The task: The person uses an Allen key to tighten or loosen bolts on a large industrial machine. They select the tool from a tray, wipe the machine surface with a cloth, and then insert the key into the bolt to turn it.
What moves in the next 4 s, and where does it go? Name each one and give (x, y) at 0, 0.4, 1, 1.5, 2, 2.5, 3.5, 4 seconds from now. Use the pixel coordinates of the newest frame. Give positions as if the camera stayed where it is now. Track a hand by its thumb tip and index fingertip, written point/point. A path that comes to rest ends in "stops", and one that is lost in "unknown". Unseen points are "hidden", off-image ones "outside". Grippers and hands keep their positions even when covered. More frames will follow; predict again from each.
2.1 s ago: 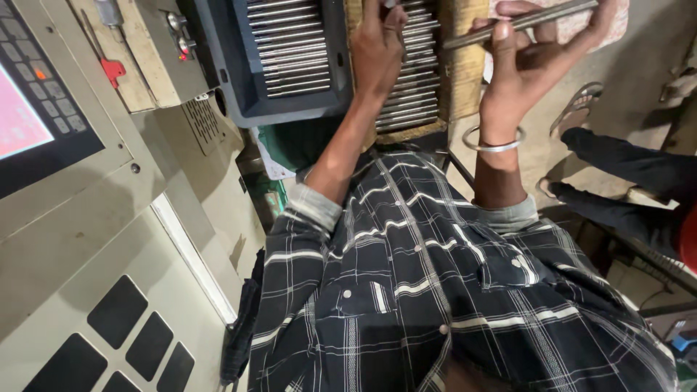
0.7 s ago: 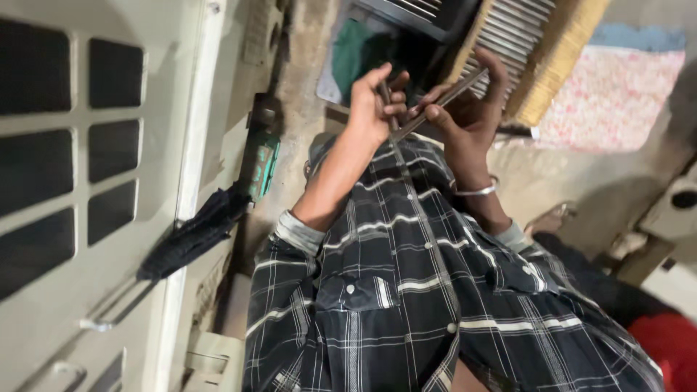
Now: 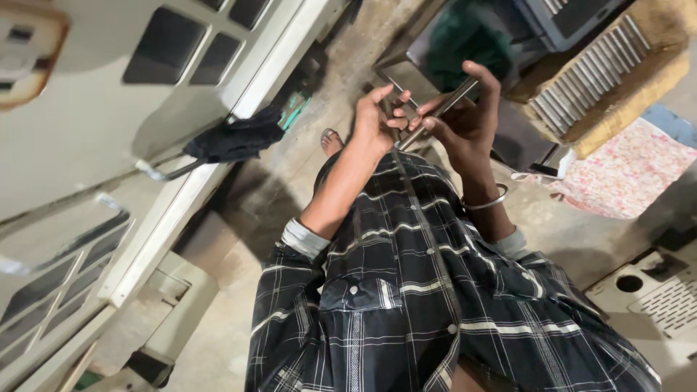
steel rod: (438, 113) (354, 165) (273, 166) (233, 156) (224, 144) (254, 131) (243, 156) (215, 142)
steel rod: (401, 94) (346, 144) (299, 154) (251, 145) (257, 129) (253, 133) (217, 151) (220, 164)
left hand: (388, 86)/(398, 93) (342, 119)/(359, 128) (281, 130)/(289, 126) (215, 126)/(225, 104) (212, 121)/(224, 95) (213, 134)/(215, 106) (178, 140)/(180, 111) (189, 146)/(191, 121)
right hand: (424, 121)/(468, 68) (345, 168)/(364, 116) (270, 174)/(263, 119) (238, 160)/(209, 109) (233, 153)/(198, 98) (259, 111)/(234, 87) (225, 131)/(261, 125) (193, 87)/(242, 99)

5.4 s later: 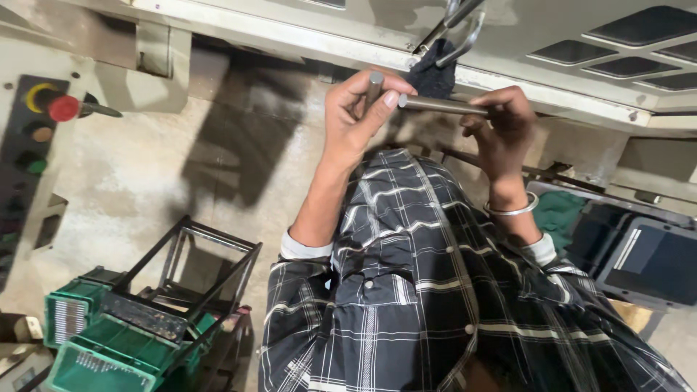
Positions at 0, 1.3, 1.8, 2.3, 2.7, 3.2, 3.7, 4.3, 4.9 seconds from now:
steel rod: (446, 106) (440, 110) (448, 129) (445, 127) (427, 112) (436, 120) (434, 118) (432, 113) (427, 116)
left hand: (395, 98)/(401, 89) (367, 68)/(370, 61) (363, 70)/(365, 63) (362, 66)/(366, 59) (368, 63)/(371, 53) (365, 63)/(370, 54) (364, 66)/(369, 57) (366, 67)/(371, 56) (367, 71)/(372, 60)
right hand: (466, 114)/(481, 105) (488, 92)/(484, 82) (483, 91)/(483, 85) (482, 102)/(479, 92) (462, 100)/(468, 87) (470, 89)/(473, 85) (468, 88)/(470, 83) (466, 92)/(471, 87) (462, 98)/(467, 92)

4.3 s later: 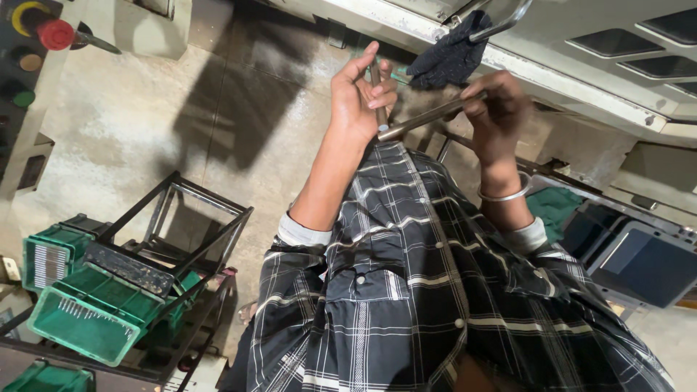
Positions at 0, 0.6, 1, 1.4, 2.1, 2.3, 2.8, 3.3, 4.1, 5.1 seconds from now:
steel rod: (429, 117) (424, 119) (444, 155) (421, 122) (443, 141) (426, 107) (453, 96) (446, 100) (466, 91) hidden
steel rod: (378, 94) (378, 96) (376, 96) (377, 94) (374, 92) (374, 89) (389, 107) (404, 119) (447, 30) outside
left hand: (368, 56)/(374, 44) (369, 60)/(376, 49) (366, 59)/(373, 47) (366, 59)/(373, 48) (364, 55)/(370, 45) (363, 55)/(371, 47) (392, 70)/(412, 58) (430, 74)/(448, 70) outside outside
right hand: (467, 101)/(473, 94) (463, 106)/(469, 99) (475, 113)/(474, 109) (462, 101)/(468, 100) (482, 108)/(478, 102) (460, 91)/(464, 89) (489, 85)/(488, 76) (451, 94)/(489, 63) (482, 74)/(465, 61) (455, 20)/outside

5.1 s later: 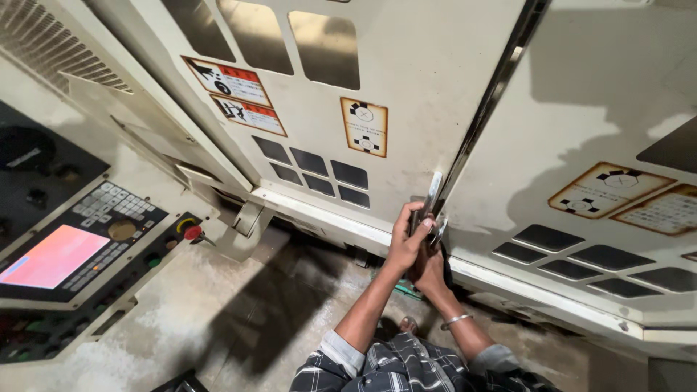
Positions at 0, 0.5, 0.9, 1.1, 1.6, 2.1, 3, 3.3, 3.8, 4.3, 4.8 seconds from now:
left hand: (430, 221)/(426, 208) (422, 226)/(419, 216) (416, 226)/(415, 212) (415, 228)/(416, 215) (413, 228)/(413, 214) (420, 224)/(420, 211) (423, 226)/(421, 215) (422, 226)/(420, 214) (421, 225)/(419, 213) stops
right hand: (404, 252)/(414, 225) (395, 251)/(401, 239) (393, 246)/(399, 235) (392, 249)/(401, 236) (391, 249)/(398, 236) (398, 253)/(404, 235) (400, 260)/(403, 242) (402, 258)/(404, 243) (400, 257)/(403, 241) stops

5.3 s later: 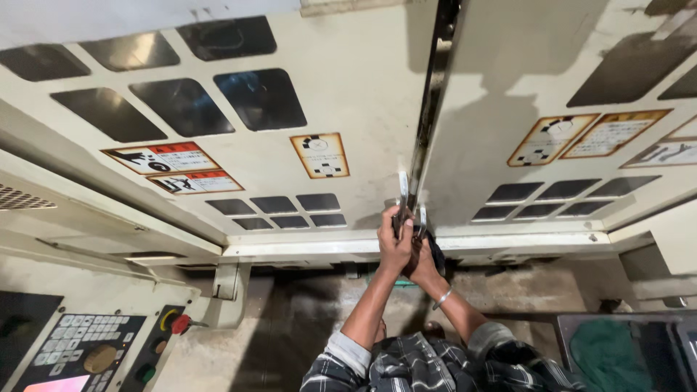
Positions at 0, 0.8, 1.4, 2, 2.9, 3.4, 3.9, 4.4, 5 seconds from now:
right hand: (393, 254)/(391, 241) (389, 252)/(389, 235) (387, 257)/(387, 237) (398, 262)/(391, 244) (401, 271)/(393, 252) (398, 264)/(399, 250) (386, 253)/(389, 242) stops

